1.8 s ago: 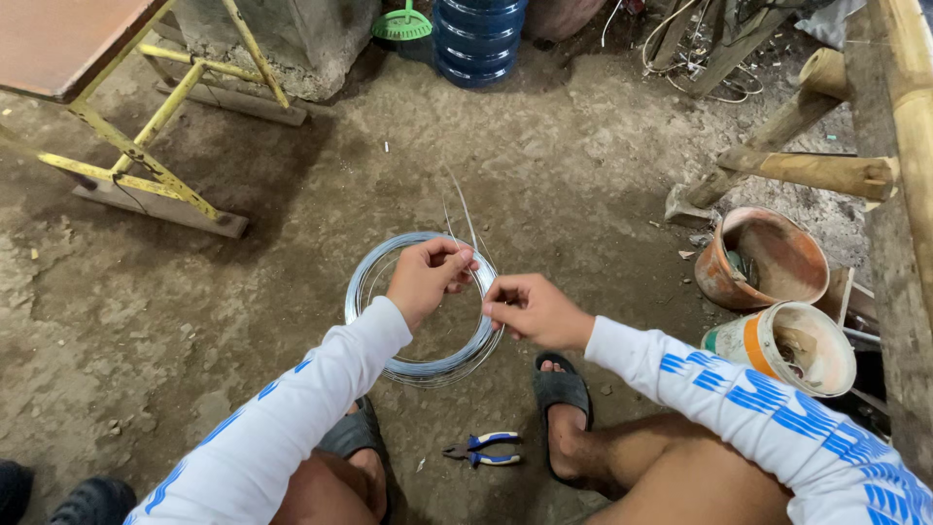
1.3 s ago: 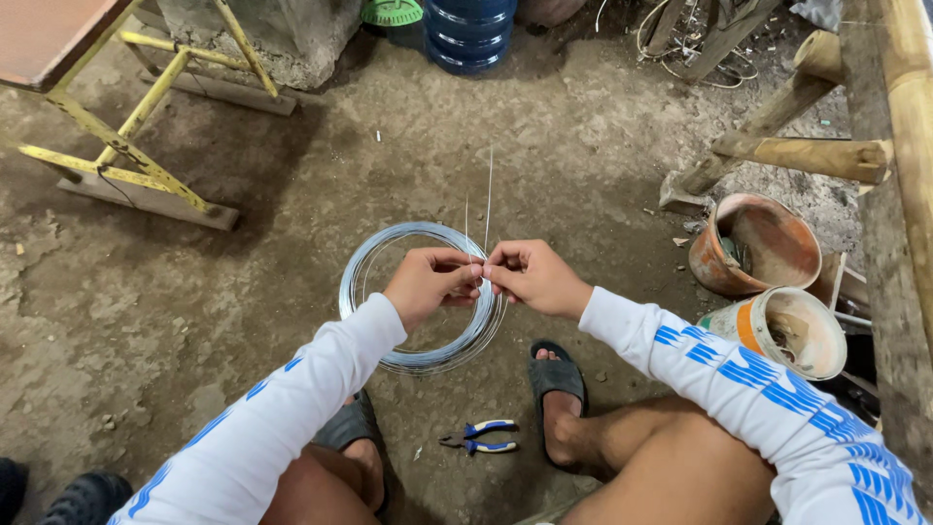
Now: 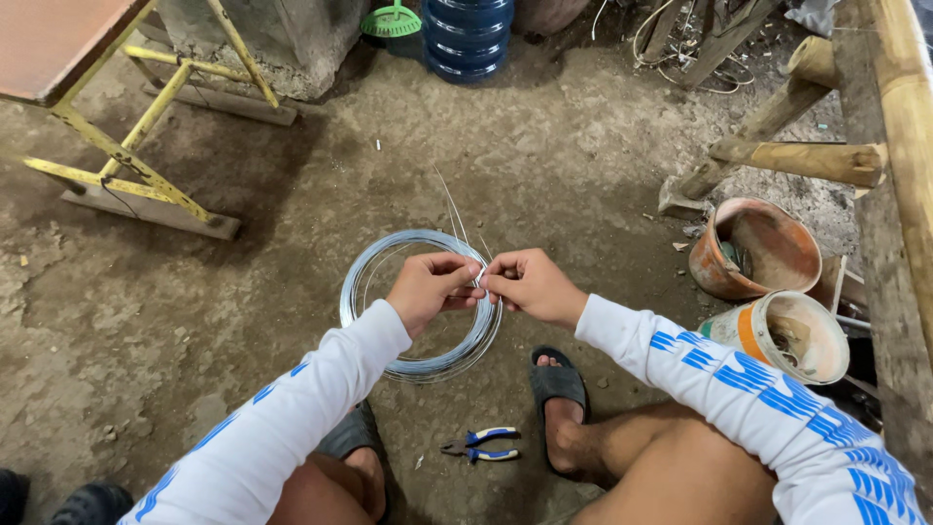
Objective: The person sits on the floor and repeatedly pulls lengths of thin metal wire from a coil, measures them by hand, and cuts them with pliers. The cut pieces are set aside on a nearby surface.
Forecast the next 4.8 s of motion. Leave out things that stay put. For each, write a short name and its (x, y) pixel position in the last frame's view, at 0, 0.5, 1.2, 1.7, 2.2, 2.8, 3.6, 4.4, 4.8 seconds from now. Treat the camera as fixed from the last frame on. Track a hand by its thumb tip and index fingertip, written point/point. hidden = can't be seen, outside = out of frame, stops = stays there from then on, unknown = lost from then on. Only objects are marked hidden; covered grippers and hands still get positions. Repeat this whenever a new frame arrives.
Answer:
cut length of thin metal wire: (472, 260) (477, 263) (479, 264) (477, 264) (475, 258) (461, 251) (474, 250) (477, 237) (478, 239)
left hand: (472, 267)/(479, 268) (476, 267)/(484, 269) (475, 264)/(481, 263) (474, 265)/(479, 268) (477, 265)/(482, 271) (465, 268)/(464, 276) (466, 292)/(460, 296) (469, 314)/(461, 319) (463, 300)/(457, 304)
right hand: (484, 280)/(484, 289) (484, 282)/(480, 288) (484, 273)/(484, 282) (484, 279)/(483, 286) (482, 280)/(480, 282) (469, 264)/(460, 265) (475, 253)/(470, 261) (478, 238)/(473, 242) (490, 225)/(473, 235)

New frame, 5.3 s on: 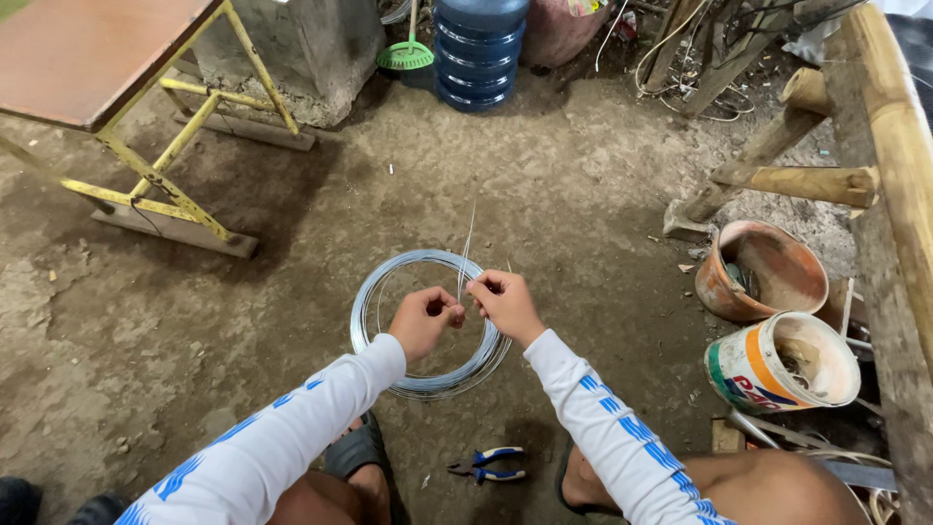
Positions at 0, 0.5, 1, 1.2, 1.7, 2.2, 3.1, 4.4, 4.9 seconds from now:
cut length of thin metal wire: (462, 274) (467, 278) (468, 272) (467, 275) (497, 257) (521, 257) (483, 261) (422, 273) (414, 282)
left hand: (459, 309)/(457, 313) (455, 304)/(455, 306) (449, 302)/(448, 303) (456, 308)/(456, 307) (465, 326)/(465, 325) (464, 341)/(464, 343) (468, 320)/(467, 318) (416, 279)/(416, 275) (352, 273)/(353, 266)
right hand: (468, 284)/(468, 292) (465, 287)/(465, 294) (464, 288)/(463, 293) (464, 292)/(461, 299) (502, 253)/(496, 255) (554, 199)/(552, 204) (480, 282)/(478, 289) (521, 259)/(530, 235) (502, 329)/(495, 337)

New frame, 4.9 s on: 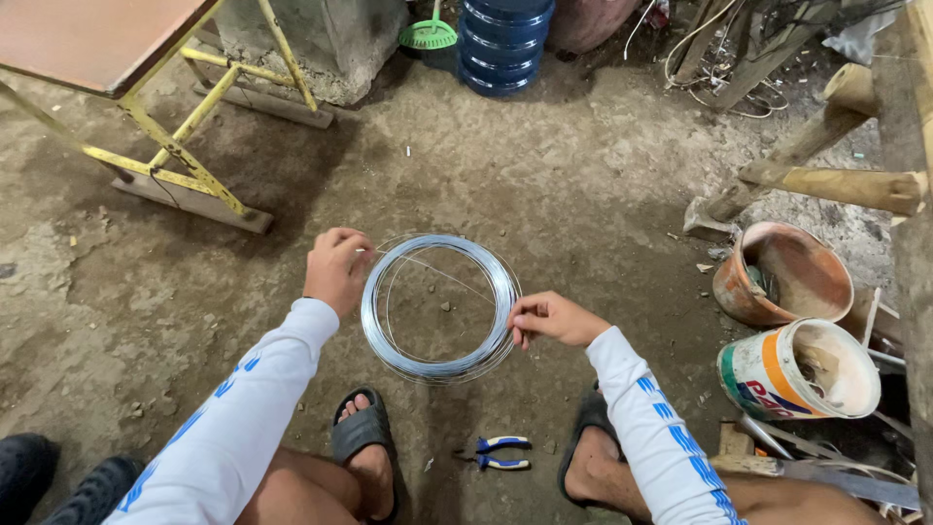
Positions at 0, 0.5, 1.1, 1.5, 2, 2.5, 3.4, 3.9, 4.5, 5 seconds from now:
cut length of thin metal wire: (430, 268) (463, 265) (456, 264) (442, 251) (443, 259) (436, 263) (434, 271) (432, 275) (429, 289) (408, 299)
left hand: (368, 256)/(369, 250) (399, 266)/(389, 258) (465, 286)/(465, 289) (452, 266)/(449, 268) (439, 256)/(440, 261) (410, 237)/(420, 246) (425, 239)/(428, 250) (420, 239)/(422, 249) (413, 238)/(417, 251) (368, 222)/(375, 234)
right hand: (516, 321)/(509, 329) (486, 311)/(479, 310) (469, 297)/(464, 298) (483, 300)/(478, 292) (501, 313)/(495, 302) (514, 328)/(507, 318) (445, 298)/(436, 297) (445, 310)/(447, 294) (449, 321)/(451, 315) (447, 351)/(450, 344)

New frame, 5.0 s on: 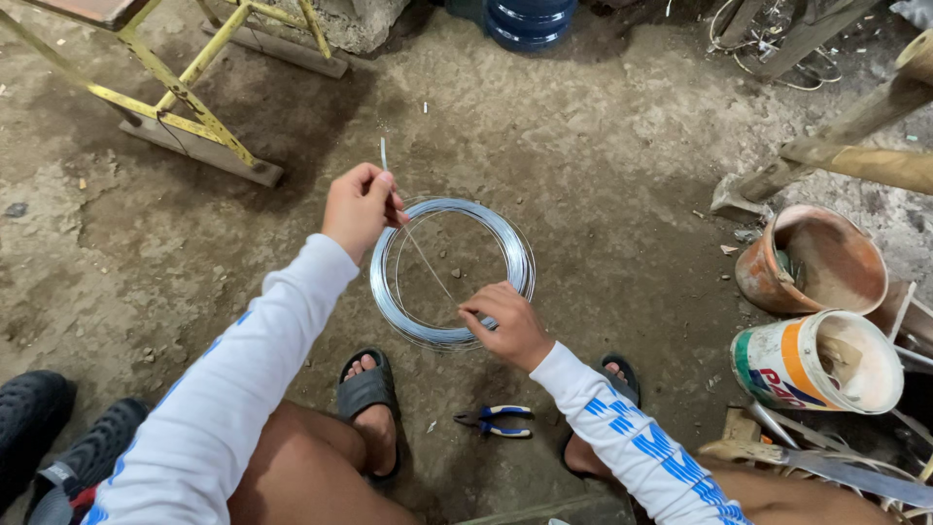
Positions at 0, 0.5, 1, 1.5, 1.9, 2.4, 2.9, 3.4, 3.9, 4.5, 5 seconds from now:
cut length of thin metal wire: (424, 260) (396, 276) (378, 287) (374, 301) (372, 300) (377, 270) (326, 223) (302, 210) (292, 207) (445, 175) (490, 175)
coil of silver wire: (450, 271) (450, 271) (450, 271) (450, 271) (450, 271) (450, 271) (450, 271) (463, 274) (434, 269) (445, 232) (454, 254)
left hand: (387, 176)/(393, 189) (332, 172)/(338, 188) (333, 184)/(339, 206) (349, 192)/(351, 212) (360, 199)/(363, 219) (354, 207)/(367, 206) (321, 208)/(334, 211) (302, 207)/(315, 212) (291, 205)/(303, 209) (438, 159)/(443, 164) (455, 140)/(459, 145)
right hand: (462, 316)/(465, 309) (457, 344)/(457, 336) (457, 368)/(457, 361) (456, 394)/(459, 386) (477, 387)/(466, 377) (468, 361)/(468, 352) (448, 247)/(448, 242) (443, 190)/(442, 182) (443, 157)/(443, 155) (522, 121)/(518, 128) (525, 190)/(521, 194)

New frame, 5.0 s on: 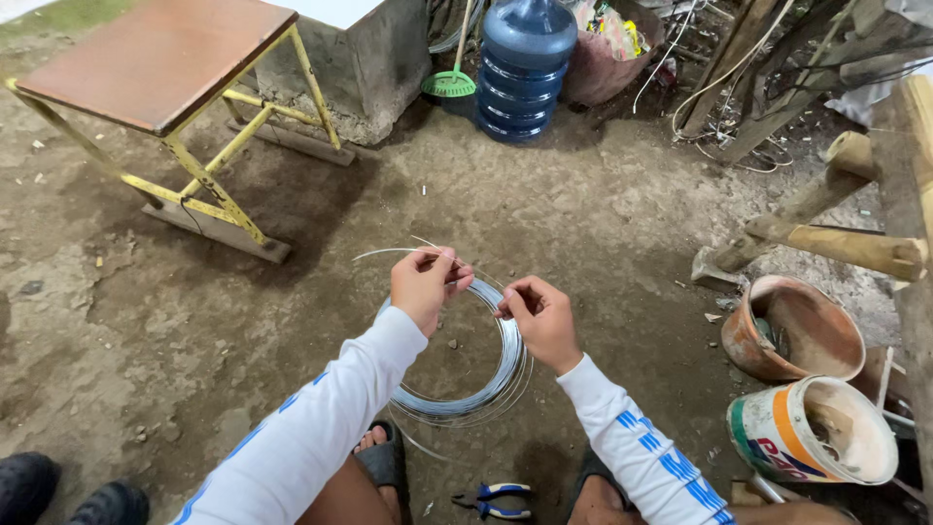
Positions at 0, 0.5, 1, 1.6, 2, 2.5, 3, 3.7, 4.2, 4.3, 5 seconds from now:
cut length of thin metal wire: (478, 280) (474, 283) (471, 301) (478, 288) (473, 292) (476, 284) stops
left hand: (448, 251)/(452, 255) (436, 248)/(442, 247) (416, 242)/(425, 242) (454, 260)/(463, 262) (426, 245)/(438, 244) (444, 251)/(452, 252) (449, 251)/(458, 250) (436, 245)/(448, 245) (435, 248)/(426, 234) stops
right hand: (510, 294)/(506, 296) (502, 304)/(498, 303) (491, 326)/(485, 323) (493, 292)/(481, 297) (494, 305)/(482, 307) (497, 285)/(477, 290) (490, 283)/(486, 285) (486, 296)/(484, 298) stops

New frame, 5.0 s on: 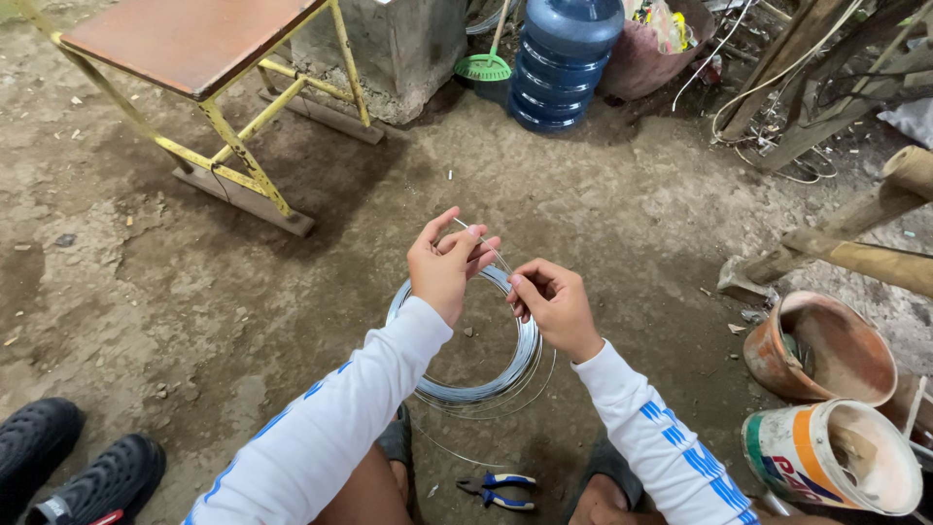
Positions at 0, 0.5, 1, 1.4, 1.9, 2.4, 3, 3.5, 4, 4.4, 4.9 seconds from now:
left hand: (472, 231)/(457, 210) (461, 225)/(454, 206) (466, 228)/(468, 221) (472, 229)/(472, 225) (474, 229)/(475, 224) (483, 239)/(483, 233) (488, 243)/(489, 243) (492, 243)/(495, 242) (492, 243)/(494, 248) (485, 239)/(488, 243) (480, 236)/(483, 239)
right hand: (517, 279)/(511, 282) (513, 280)/(508, 283) (519, 282)/(510, 268) (508, 273)/(512, 261) (516, 270)/(505, 269) (512, 243)/(499, 256) (510, 254)/(504, 259) (512, 252)/(506, 257) (515, 258)/(507, 264) (507, 266)/(509, 259) (523, 265)/(510, 261)

